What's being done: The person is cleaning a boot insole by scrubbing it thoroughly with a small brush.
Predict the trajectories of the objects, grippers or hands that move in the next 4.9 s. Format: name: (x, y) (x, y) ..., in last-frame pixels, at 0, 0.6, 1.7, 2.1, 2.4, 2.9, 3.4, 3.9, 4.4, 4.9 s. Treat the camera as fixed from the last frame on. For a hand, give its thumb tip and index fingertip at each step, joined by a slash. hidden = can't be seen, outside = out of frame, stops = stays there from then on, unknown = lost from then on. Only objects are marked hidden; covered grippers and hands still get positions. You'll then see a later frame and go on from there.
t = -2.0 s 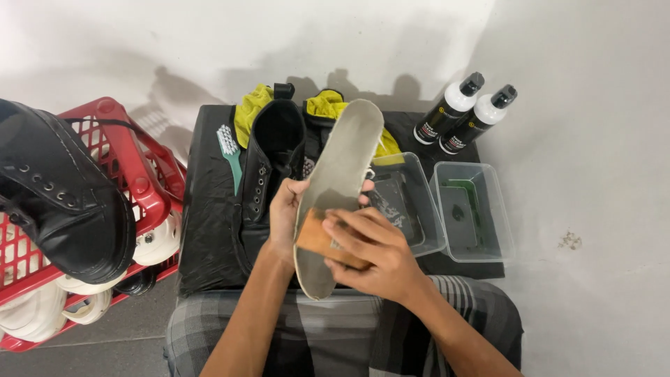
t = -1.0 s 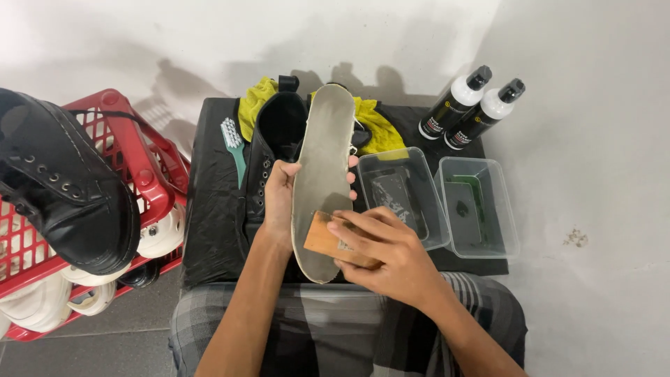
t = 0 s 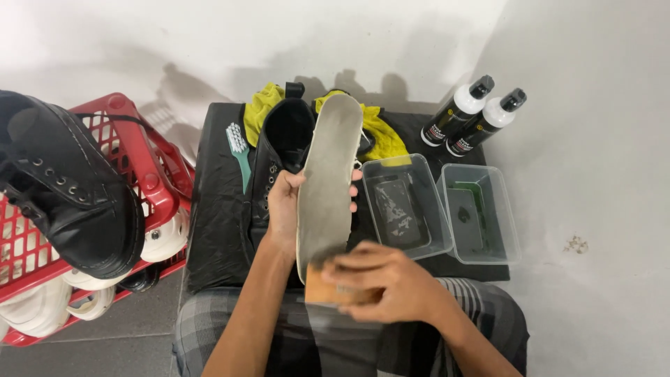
gray and cream boot insole: (328, 188) (355, 197) (368, 192) (367, 196) (364, 198) (365, 206) (351, 198) (352, 197) (363, 195) (361, 196)
wooden scrub brush: (341, 285) (396, 193) (428, 154) (424, 151) (415, 143) (410, 150) (482, 143) (478, 195) (473, 196) (493, 199)
left hand: (309, 179)/(349, 160) (343, 190)/(376, 172) (356, 187)/(385, 160) (355, 187)/(386, 167) (354, 191)/(383, 174) (362, 193)/(393, 177) (336, 180)/(354, 155) (333, 168)/(351, 162) (346, 160)/(382, 161) (346, 163)/(382, 174)
right hand: (340, 309)/(324, 278) (384, 202)/(390, 180) (419, 164)/(424, 143) (410, 159)/(418, 137) (400, 151)/(413, 124) (399, 160)/(403, 136) (463, 149)/(483, 123) (474, 195)/(480, 203) (466, 203)/(473, 198) (501, 186)/(495, 192)

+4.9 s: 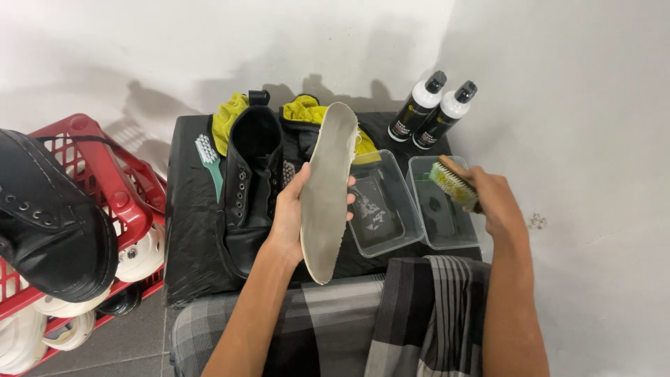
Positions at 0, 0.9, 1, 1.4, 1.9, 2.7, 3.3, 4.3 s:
gray and cream boot insole: (328, 193) (335, 199) (334, 205) (333, 201) (333, 202) (329, 196) (334, 202) (335, 207)
wooden scrub brush: (456, 184) (389, 162) (386, 167) (374, 187) (389, 159) (372, 191) (389, 163) (401, 163)
left hand: (310, 162)/(347, 170) (330, 171)/(356, 190) (332, 173)/(359, 193) (328, 168)/(355, 187) (329, 169)/(358, 188) (320, 166)/(354, 179) (327, 169)/(358, 176) (326, 177)/(353, 180)
right hand: (462, 171)/(458, 178) (385, 169)/(386, 155) (380, 174)/(382, 162) (366, 196)/(367, 174) (383, 165)/(386, 144) (363, 196)/(365, 172) (381, 171)/(384, 150) (400, 172)/(399, 152)

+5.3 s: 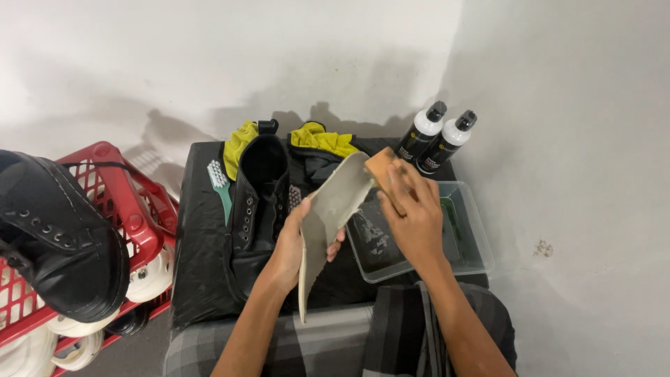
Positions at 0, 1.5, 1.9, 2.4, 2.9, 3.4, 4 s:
gray and cream boot insole: (323, 222) (320, 226) (322, 215) (322, 215) (318, 216) (321, 204) (337, 208)
wooden scrub brush: (390, 180) (390, 191) (417, 182) (401, 200) (356, 227) (330, 236) (344, 229)
left hand: (309, 194)/(345, 199) (307, 196)/(344, 212) (295, 193)/(340, 208) (298, 194)/(342, 209) (296, 190)/(333, 199) (298, 185)/(345, 191) (307, 195)/(338, 204)
right hand: (383, 189)/(388, 166) (385, 201)/(387, 177) (413, 192)/(425, 168) (391, 210)/(403, 191) (351, 239)/(350, 220) (329, 248)/(330, 238) (344, 238)/(340, 226)

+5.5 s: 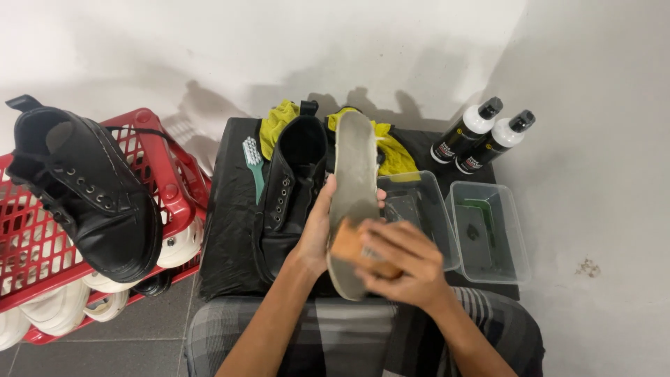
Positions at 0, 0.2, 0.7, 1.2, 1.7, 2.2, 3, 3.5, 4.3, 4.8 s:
gray and cream boot insole: (354, 204) (351, 197) (348, 196) (334, 185) (354, 190) (372, 225) (373, 225) (375, 222) (373, 222) (387, 206)
wooden scrub brush: (365, 250) (377, 226) (361, 251) (359, 250) (401, 213) (407, 220) (442, 184) (451, 196) (440, 194) (489, 214)
left hand: (329, 177)/(379, 186) (342, 175)/(382, 188) (350, 183)/(361, 175) (323, 168)/(342, 162) (344, 182)/(365, 180) (370, 215)/(391, 205) (376, 218)/(393, 202) (395, 238)/(379, 187) (388, 232)/(367, 179) (401, 228)/(374, 177)
right hand: (355, 260)/(358, 238) (374, 238)/(378, 221) (345, 274)/(351, 234) (346, 272)/(347, 232) (389, 228)/(406, 198) (389, 229)/(406, 211) (435, 192)/(449, 173) (448, 209)/(471, 182) (429, 198)/(440, 181) (484, 220)/(493, 216)

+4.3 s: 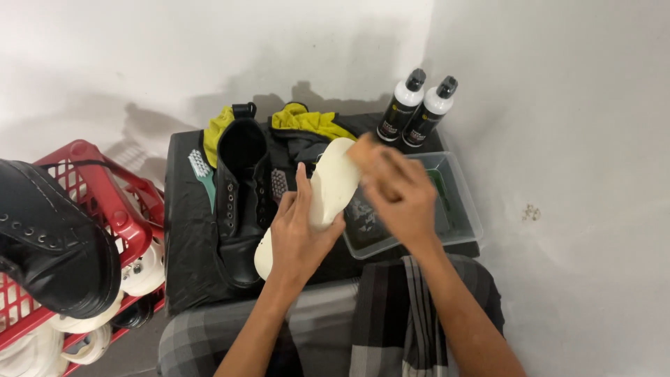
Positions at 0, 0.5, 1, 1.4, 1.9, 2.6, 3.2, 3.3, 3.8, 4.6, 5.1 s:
gray and cream boot insole: (317, 206) (324, 188) (308, 179) (289, 183) (311, 220) (302, 215) (309, 216) (311, 212) (293, 189) (267, 174) (300, 189)
wooden scrub brush: (375, 168) (439, 180) (426, 183) (423, 184) (421, 169) (314, 248) (322, 263) (327, 225) (323, 263) (324, 227) (319, 233)
left hand: (336, 213)/(300, 166) (342, 207)/(305, 163) (332, 198)/(293, 159) (289, 179)/(285, 155) (283, 180)/(328, 181) (288, 178)/(325, 185) (289, 181)/(325, 186) (291, 178)/(334, 183) (263, 165)/(314, 168) (231, 156)/(283, 150) (268, 164)/(321, 162)
right hand: (367, 174)/(371, 156) (435, 187)/(444, 181) (416, 195)/(435, 182) (415, 196)/(431, 180) (436, 169)/(429, 159) (316, 262)/(310, 239) (321, 282)/(305, 255) (326, 246)/(320, 215) (327, 283)/(308, 261) (320, 249)/(318, 220) (314, 253)/(312, 226)

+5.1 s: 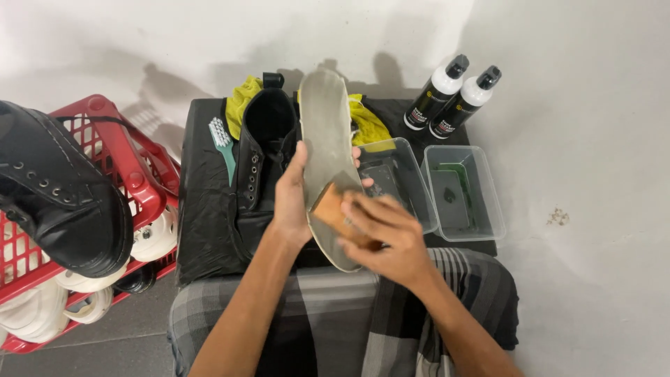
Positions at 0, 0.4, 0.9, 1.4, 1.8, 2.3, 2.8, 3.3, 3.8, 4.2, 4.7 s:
gray and cream boot insole: (330, 170) (310, 190) (327, 174) (345, 171) (366, 184) (360, 193) (363, 183) (345, 170) (344, 161) (340, 166) (347, 161)
wooden scrub brush: (347, 217) (355, 235) (363, 232) (376, 175) (383, 125) (379, 116) (382, 92) (377, 185) (388, 229) (382, 192) (374, 180)
left hand: (301, 140)/(354, 144) (269, 140)/(325, 137) (284, 110)/(342, 112) (324, 97)/(379, 114) (351, 127)/(391, 144) (340, 131)/(376, 150) (338, 124)/(379, 144) (305, 133)/(343, 133) (300, 118)/(361, 123) (302, 128)/(352, 130) (314, 118)/(366, 131)
right hand: (338, 236)/(341, 209) (349, 256)/(353, 224) (368, 252)/(359, 230) (372, 195)/(365, 163) (378, 144)/(383, 105) (375, 133)/(365, 118) (377, 102)/(378, 81) (373, 206)/(364, 175) (381, 254)/(383, 217) (379, 212)/(381, 186) (365, 196)/(373, 166)

